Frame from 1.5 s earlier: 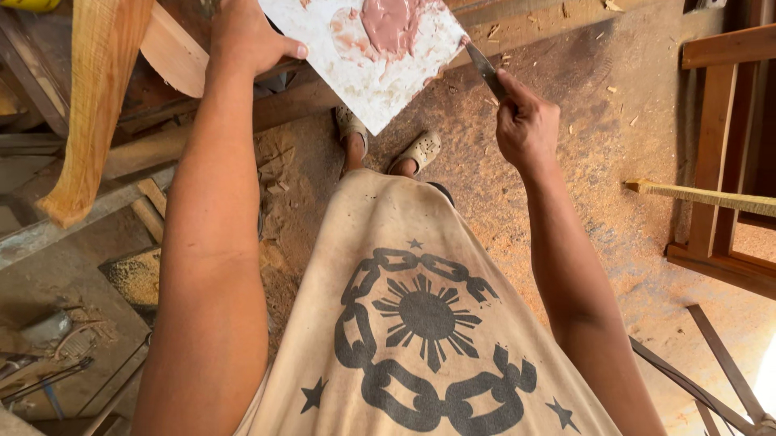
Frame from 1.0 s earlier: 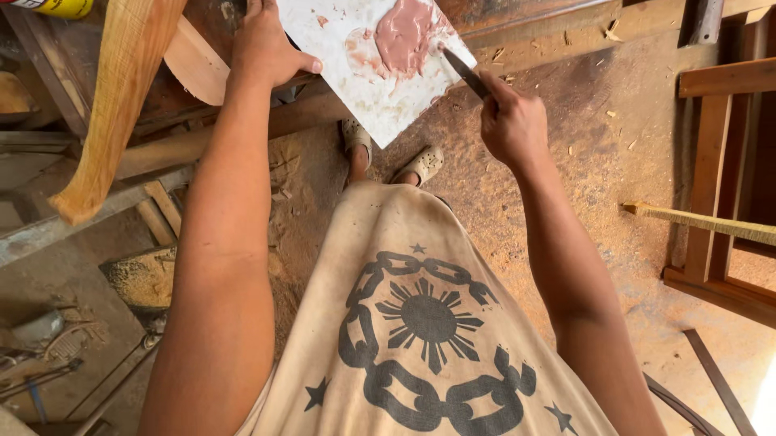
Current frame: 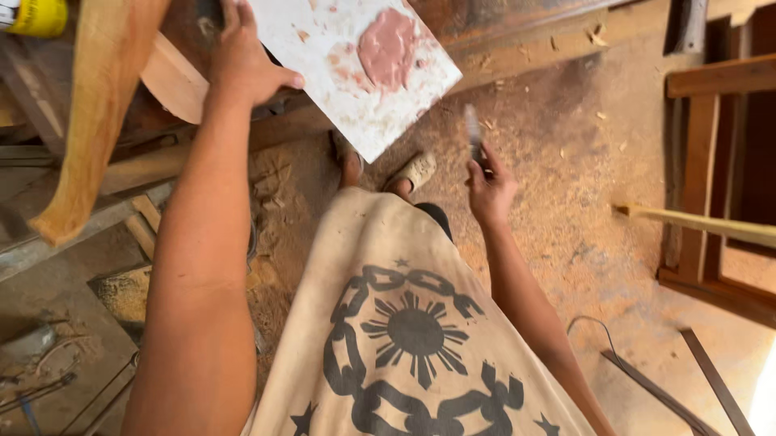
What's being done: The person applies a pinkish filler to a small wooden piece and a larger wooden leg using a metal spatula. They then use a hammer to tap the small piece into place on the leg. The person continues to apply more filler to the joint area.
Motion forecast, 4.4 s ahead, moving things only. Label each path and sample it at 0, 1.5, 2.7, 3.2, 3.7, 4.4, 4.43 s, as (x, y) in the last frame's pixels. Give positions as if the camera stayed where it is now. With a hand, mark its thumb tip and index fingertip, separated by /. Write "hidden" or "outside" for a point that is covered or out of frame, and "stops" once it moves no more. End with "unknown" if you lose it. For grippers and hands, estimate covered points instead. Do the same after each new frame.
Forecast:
long curved wooden leg: (109, 61) (109, 61) (82, 73) (25, 45) (16, 52) stops
dark-handled metal spatula: (477, 145) (482, 141) (399, 127) (311, 65) (309, 41) (306, 50) (302, 47)
left hand: (304, 80)/(255, 9) (314, 95)/(275, 35) (172, 102)/(180, 15) (179, 73)/(138, 34) (187, 76)/(146, 40) stops
right hand: (472, 159)/(478, 140) (497, 159)/(493, 139) (406, 155)/(406, 133) (331, 83)/(321, 55) (324, 52)/(314, 43) (324, 68)/(314, 48) (321, 65)/(310, 46)

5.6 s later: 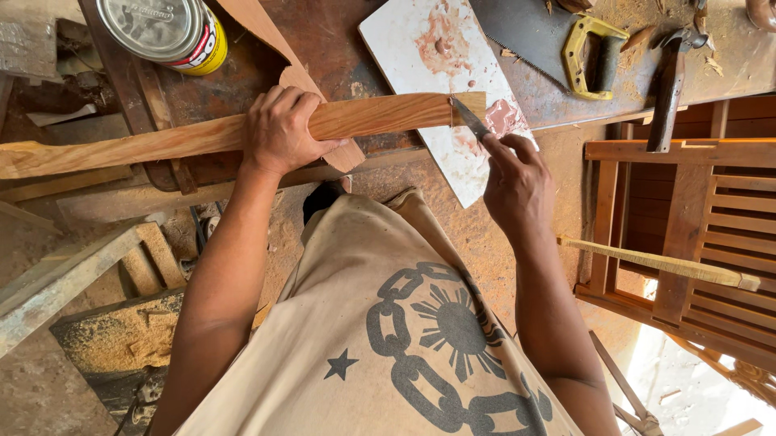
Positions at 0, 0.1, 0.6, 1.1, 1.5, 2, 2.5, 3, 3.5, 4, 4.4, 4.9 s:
long curved wooden leg: (249, 131) (246, 130) (247, 130) (247, 131) (243, 127) (246, 115) (274, 111) (278, 110) (279, 111) (276, 110) stops
dark-handled metal spatula: (479, 130) (484, 129) (484, 127) (488, 131) (475, 145) (496, 155) (477, 131) (456, 101) (450, 68) (438, 74) (441, 76) (457, 87)
left hand: (347, 141)/(317, 107) (347, 141)/(316, 107) (346, 140)/(318, 107) (344, 140)/(315, 108) (343, 137)/(315, 104) (328, 127)/(313, 75) (345, 113)/(309, 48) (340, 111)/(307, 65) stops
right hand: (494, 151)/(487, 139) (497, 150)/(489, 138) (505, 142)/(488, 133) (514, 144)/(497, 138) (504, 144)/(487, 138) (510, 172)/(507, 163) (476, 154)/(483, 142) (460, 125)/(461, 99) (456, 99)/(455, 69) (447, 109)/(449, 79) (450, 121)/(451, 84) (465, 127)/(464, 103)

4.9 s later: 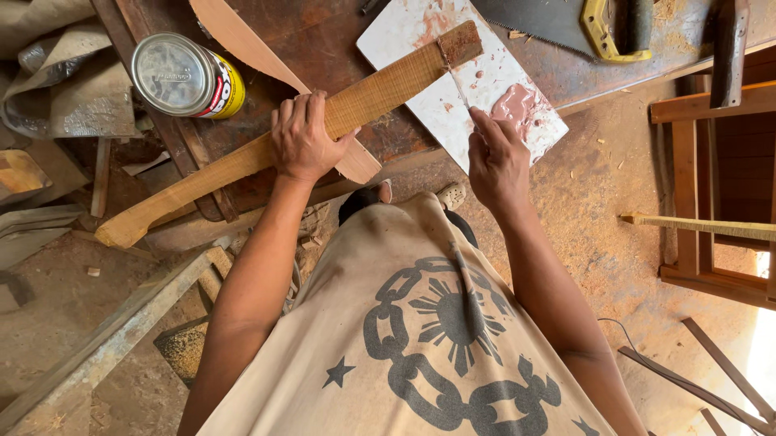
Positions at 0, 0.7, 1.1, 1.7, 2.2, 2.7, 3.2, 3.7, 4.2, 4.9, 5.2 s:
long curved wooden leg: (292, 136) (292, 137) (291, 136) (281, 135) (275, 129) (264, 131) (261, 131) (263, 129) (258, 126) stops
dark-handled metal spatula: (463, 97) (469, 108) (460, 106) (494, 128) (464, 96) (461, 96) (455, 102) (460, 104) (471, 123) stops
left hand: (353, 128)/(322, 94) (352, 127)/(321, 92) (352, 127)/(322, 92) (345, 140)/(327, 86) (345, 112)/(315, 95) (355, 133)/(317, 100) stops
right hand: (475, 135)/(472, 112) (476, 126)/(470, 112) (472, 124)/(464, 107) (501, 145)/(495, 129) (471, 114)/(467, 97) (473, 122)/(469, 99) (467, 129)/(461, 110) (471, 130)/(466, 109) (476, 145)/(473, 129) (469, 146)/(467, 130) (464, 135)/(460, 123)

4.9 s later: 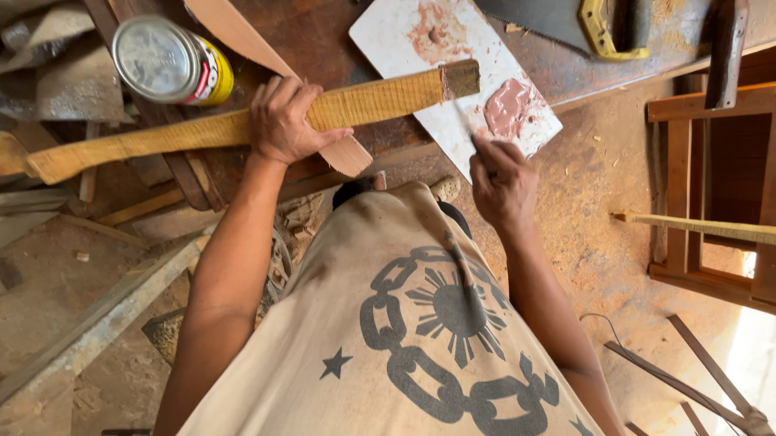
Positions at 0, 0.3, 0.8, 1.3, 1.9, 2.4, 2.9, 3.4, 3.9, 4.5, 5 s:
long curved wooden leg: (257, 124) (257, 126) (259, 125) (265, 125) (264, 108) (253, 108) (264, 113) (267, 110) (251, 114) (242, 112) (245, 113)
dark-handled metal spatula: (474, 136) (477, 131) (463, 117) (515, 137) (467, 100) (463, 103) (536, 148) (532, 144) (459, 77) (468, 73) (472, 87)
left hand: (355, 131)/(317, 92) (355, 133)/(317, 94) (355, 132)/(318, 93) (335, 108)/(314, 77) (354, 105)/(318, 62) (359, 116)/(317, 68) (354, 107)/(315, 49) (347, 101)/(309, 58) (347, 103)/(314, 58) stops
right hand: (474, 151)/(474, 135) (470, 140)/(467, 127) (466, 137)/(459, 126) (519, 160)/(514, 146) (477, 133)/(473, 106) (477, 138)/(467, 111) (539, 160)/(536, 153) (548, 157)/(539, 151) (470, 100)/(465, 86) (484, 94)/(479, 79) (487, 100)/(477, 92)

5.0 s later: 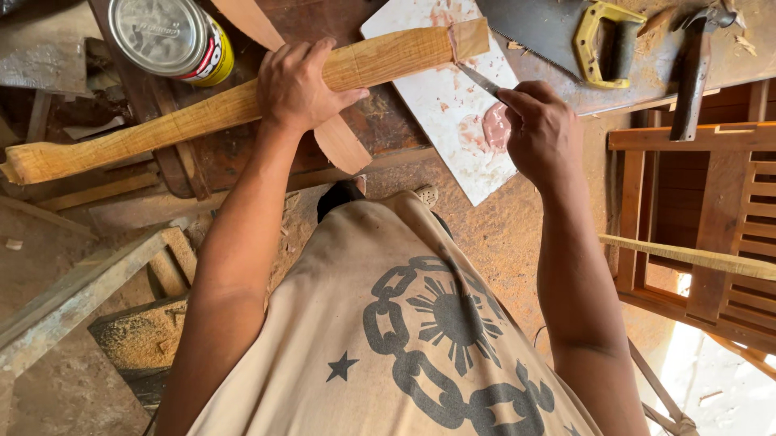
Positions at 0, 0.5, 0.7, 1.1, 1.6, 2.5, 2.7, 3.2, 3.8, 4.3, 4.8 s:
long curved wooden leg: (251, 101) (250, 103) (245, 97) (239, 96) (234, 96) (235, 94) (235, 97) (228, 95) (229, 96) (233, 98) (237, 101)
dark-handled metal spatula: (495, 90) (498, 73) (487, 80) (486, 72) (485, 71) (488, 87) (489, 75) (494, 47) (467, 111) (469, 99) (491, 77)
left hand: (363, 95)/(331, 42) (361, 97)/(329, 46) (362, 95)/(331, 45) (360, 98)/(332, 44) (357, 101)/(328, 47) (353, 98)/(324, 42) (354, 100)/(325, 45) (355, 102)/(326, 45) (351, 99)/(321, 45) (349, 98)/(318, 45) (346, 96)/(316, 44)
right hand: (508, 104)/(499, 95) (509, 92)/(502, 82) (511, 94)/(499, 86) (504, 84)/(494, 75) (510, 83)/(494, 76) (504, 95)/(497, 90) (509, 81)/(501, 79) (515, 53)/(506, 54) (479, 127)/(476, 116) (479, 120)/(477, 107) (498, 103)/(493, 92)

